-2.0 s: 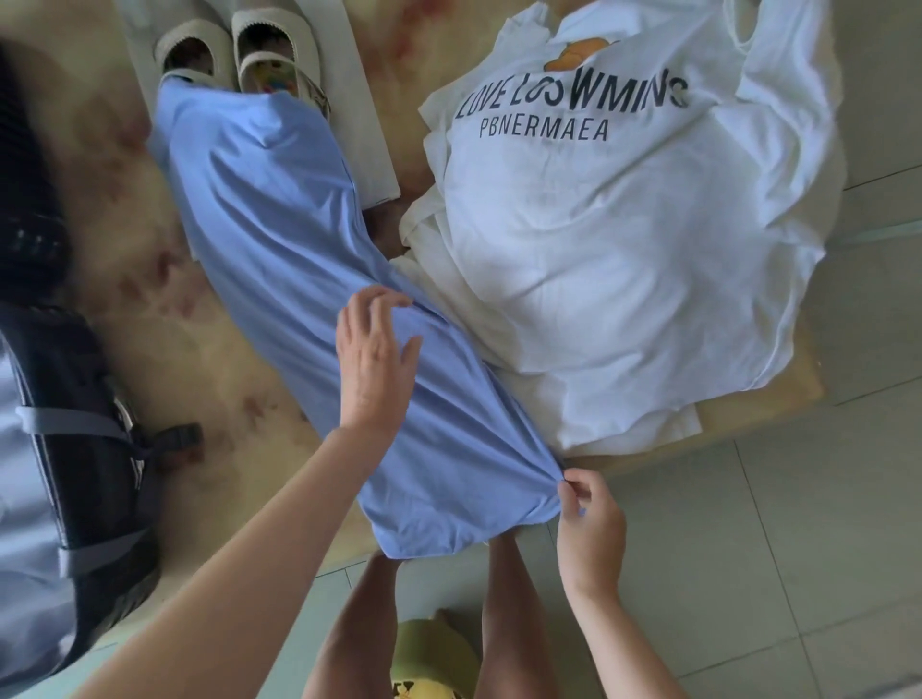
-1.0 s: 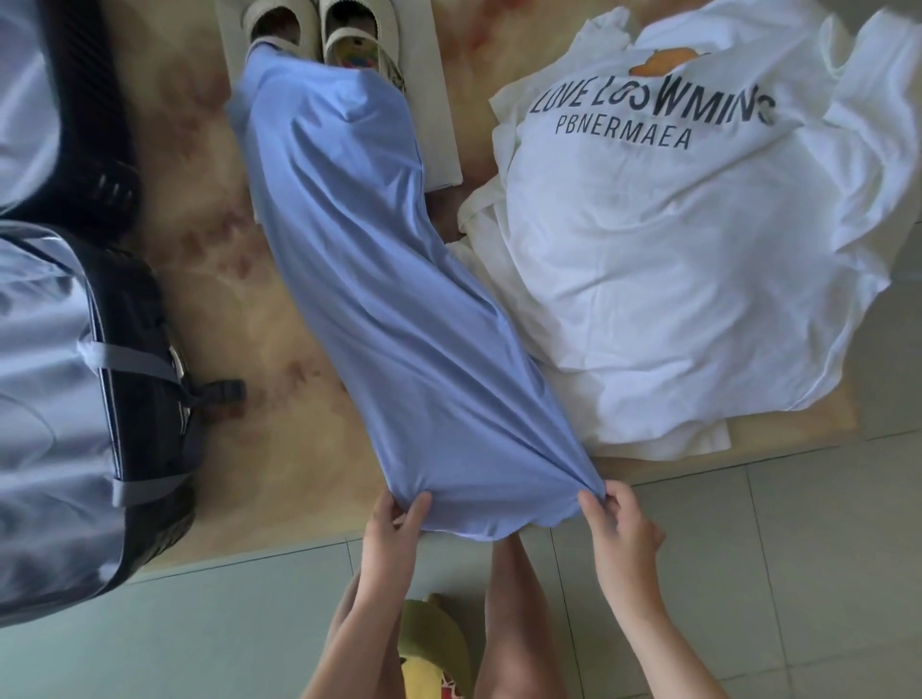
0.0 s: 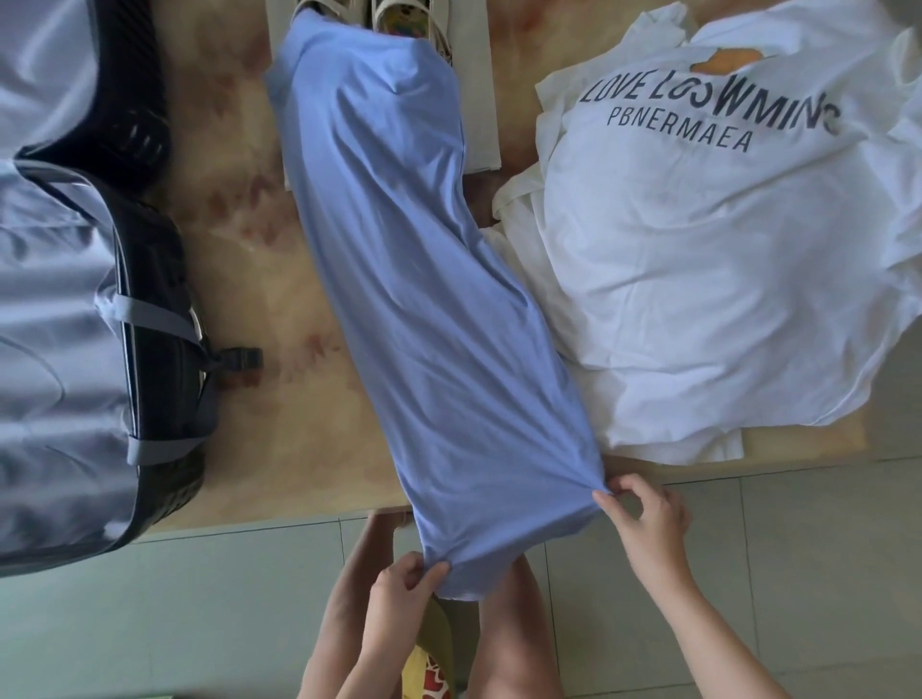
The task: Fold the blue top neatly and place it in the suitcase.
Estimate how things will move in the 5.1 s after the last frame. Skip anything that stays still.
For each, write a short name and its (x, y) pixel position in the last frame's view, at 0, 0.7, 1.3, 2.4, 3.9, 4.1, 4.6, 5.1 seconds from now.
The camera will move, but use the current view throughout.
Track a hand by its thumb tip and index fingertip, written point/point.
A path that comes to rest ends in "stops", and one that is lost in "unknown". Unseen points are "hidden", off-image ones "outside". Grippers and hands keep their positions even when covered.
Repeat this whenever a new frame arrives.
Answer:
blue top: (432, 306) (427, 299) (420, 288) (385, 230) (388, 227) (378, 216) stops
left hand: (445, 566)/(432, 587) (422, 536)/(426, 535) (349, 461)/(358, 460) (318, 318)/(294, 265) (470, 319)/(471, 307) (436, 259)/(443, 260) (468, 249)/(476, 245) (479, 258)/(487, 264)
right hand: (592, 494)/(607, 496) (583, 501)/(600, 507) (590, 411)/(614, 438) (528, 282)/(483, 232) (516, 283)/(520, 285) (505, 284)/(506, 278) (500, 278)/(502, 266) (520, 289)/(510, 243)

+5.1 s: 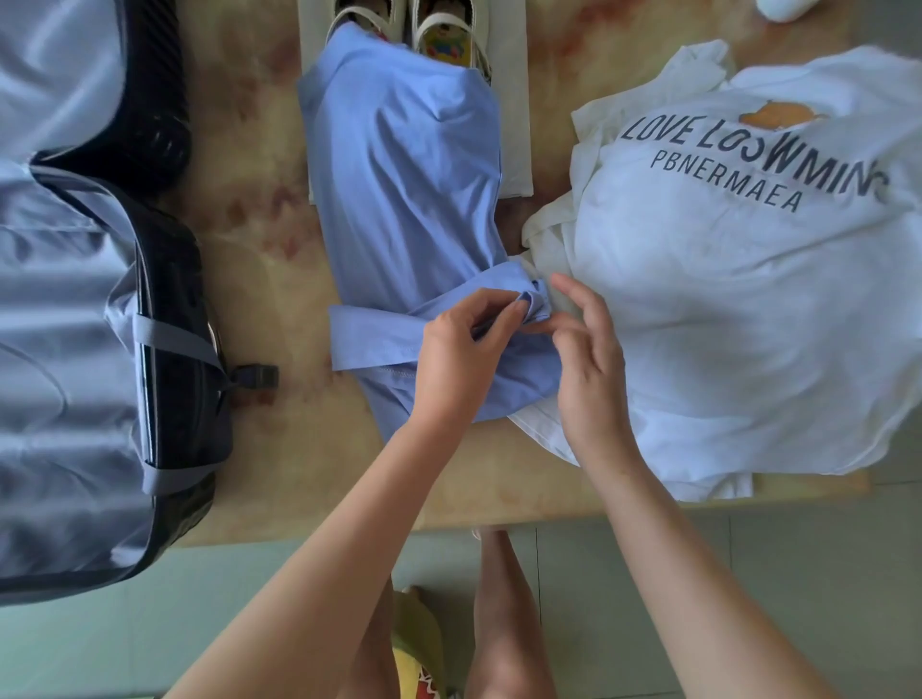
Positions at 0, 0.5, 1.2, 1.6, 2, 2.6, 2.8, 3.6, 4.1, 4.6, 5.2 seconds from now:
blue top: (421, 252) (419, 254) (414, 252) (414, 252) (415, 252) (416, 250) (416, 249) (412, 253) (400, 261) (391, 261) (399, 262)
left hand: (521, 301)/(529, 308) (507, 317)/(515, 303) (417, 344)/(405, 313) (349, 358)/(328, 325) (349, 317)/(327, 306) (349, 294)/(331, 298) (326, 320)/(325, 305) (284, 355)/(298, 342) (258, 355)/(228, 326) (242, 342)/(231, 344) (242, 382)/(257, 404)
right hand: (560, 333)/(552, 285) (532, 331)/(523, 283) (504, 275)/(508, 271) (516, 263)/(516, 250) (516, 269)/(514, 257) (522, 278)/(518, 267) (527, 277)/(524, 266) (532, 261)/(528, 255) (518, 228)/(513, 224) (519, 235)/(516, 228) (513, 239)/(510, 233)

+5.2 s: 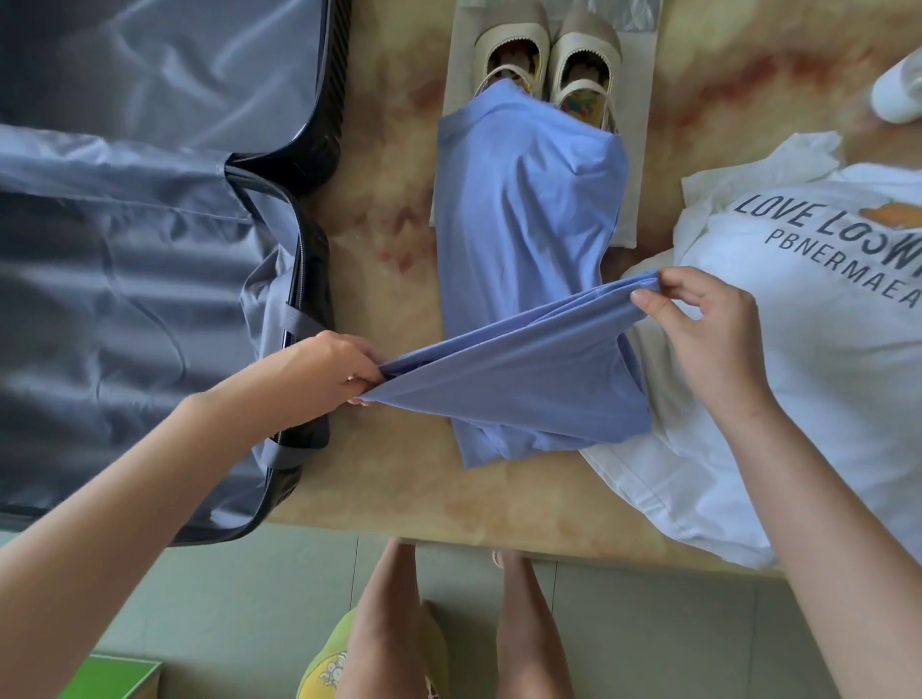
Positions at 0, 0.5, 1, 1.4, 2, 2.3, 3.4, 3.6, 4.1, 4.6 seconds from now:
blue top: (530, 295) (530, 297) (531, 296) (532, 299) (529, 295) (527, 298) (523, 222) (528, 212) (534, 232) (532, 236)
left hand: (365, 379)/(372, 401) (361, 378)/(354, 402) (394, 368)/(387, 377) (419, 397)/(403, 424) (353, 392)/(387, 414) (380, 399)/(374, 380) (377, 119)/(363, 110) (390, 98)/(378, 89) (422, 143)/(386, 153) (458, 363)/(438, 359)
right hand: (639, 291)/(638, 286) (635, 290)/(636, 282) (645, 292)/(645, 284) (645, 281)/(646, 275) (633, 291)/(638, 292) (641, 290)/(638, 291) (664, 89)/(664, 92) (656, 68)/(661, 75) (652, 96)/(650, 109) (580, 363)/(610, 356)

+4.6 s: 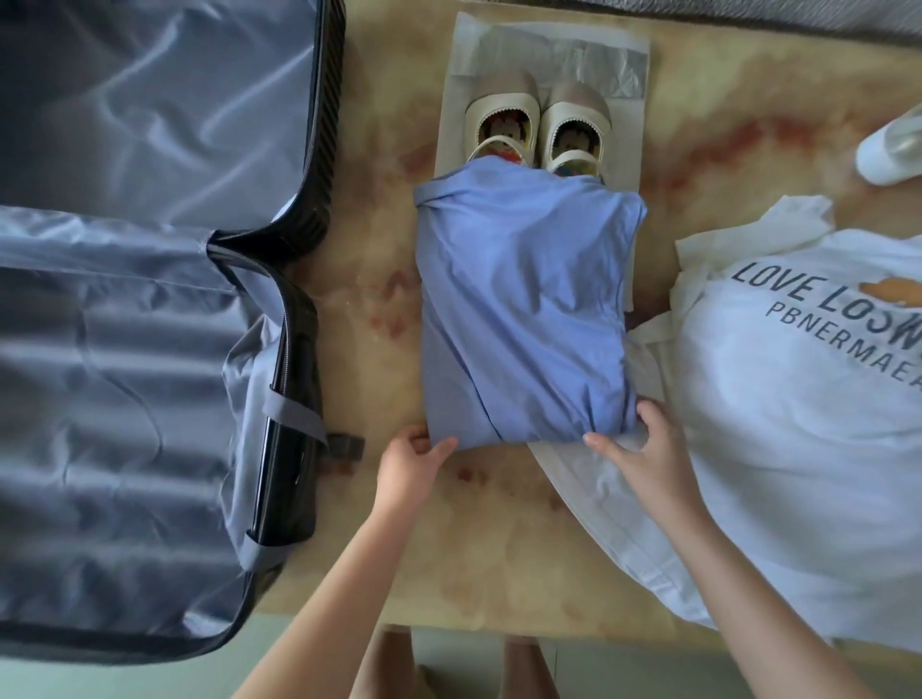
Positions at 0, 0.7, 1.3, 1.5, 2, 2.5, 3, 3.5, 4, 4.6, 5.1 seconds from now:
blue top: (527, 303) (530, 315) (538, 325) (542, 320) (546, 305) (547, 291) (516, 327) (506, 382) (494, 426) (497, 458) (495, 456)
left hand: (453, 436)/(432, 429) (417, 433)/(420, 442) (396, 411)/(373, 385) (354, 380)/(371, 365) (390, 373)/(380, 323) (354, 319)/(368, 289) (318, 405)/(329, 388) (335, 499)/(360, 483) (370, 553)/(382, 534) (384, 508)/(397, 474) (421, 427)/(408, 425)
right hand: (580, 436)/(611, 428) (617, 442)/(618, 427) (653, 421)/(667, 426) (697, 401)/(700, 401) (743, 355)/(721, 353) (654, 360)/(724, 255) (651, 420)/(729, 391) (632, 522)/(623, 512) (592, 574)/(581, 563) (589, 509)/(579, 488) (406, 352)/(416, 318)

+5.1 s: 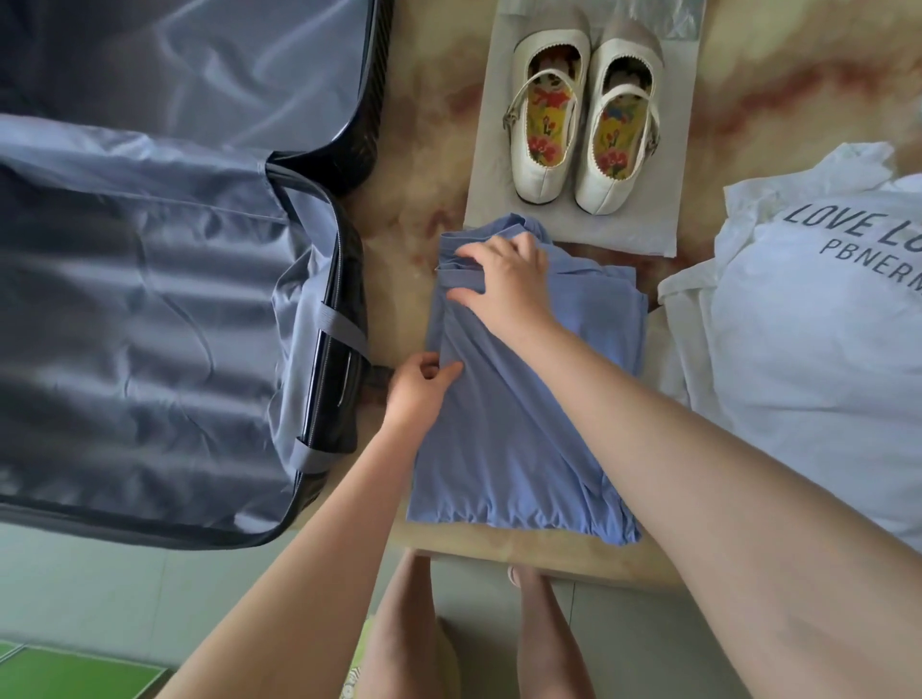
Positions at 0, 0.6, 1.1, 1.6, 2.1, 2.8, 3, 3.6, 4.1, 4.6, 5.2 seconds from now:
blue top: (530, 392) (522, 384) (522, 370) (527, 372) (531, 372) (534, 368) (528, 366) (533, 368) (534, 378) (534, 376) (543, 313)
left hand: (459, 361)/(444, 361) (429, 346)/(426, 358) (430, 355)/(399, 324) (472, 327)/(452, 276) (526, 336)/(496, 262) (559, 341)/(564, 271) (628, 396)/(642, 331) (545, 456)/(502, 371) (486, 547)/(483, 489) (460, 510)/(460, 484) (439, 269)/(443, 276)
right hand: (448, 284)/(459, 252) (438, 237)/(459, 234) (546, 235)/(548, 240) (599, 291)/(610, 277) (647, 252)/(660, 243) (634, 379)/(651, 390) (600, 495)/(627, 506) (631, 488)/(656, 485) (609, 534)/(614, 489) (639, 503)/(624, 478) (659, 277)/(659, 283)

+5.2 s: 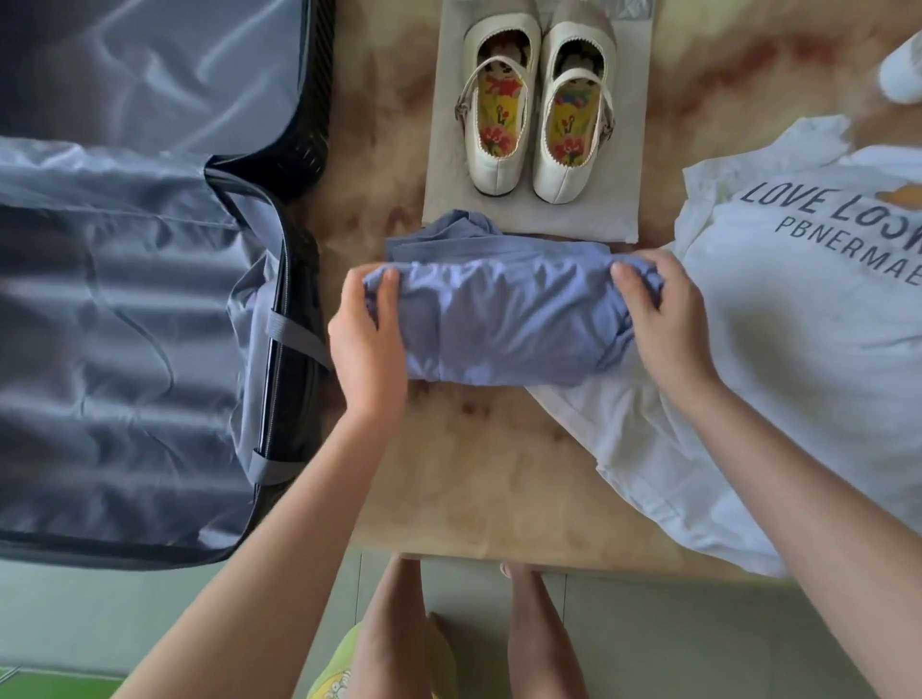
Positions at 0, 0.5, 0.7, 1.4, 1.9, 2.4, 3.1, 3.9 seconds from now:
left hand: (386, 269)/(393, 275) (417, 317)/(400, 321) (392, 288)/(386, 308) (418, 368)/(345, 318) (386, 348)/(326, 284) (400, 351)/(345, 304) (462, 311)/(424, 255) (430, 334)/(392, 265)
right hand: (613, 265)/(616, 271) (556, 323)/(614, 297) (587, 313)/(592, 338) (549, 369)/(575, 362) (620, 355)/(626, 362) (602, 336)/(606, 360) (629, 237)/(626, 236) (554, 362)/(570, 271)

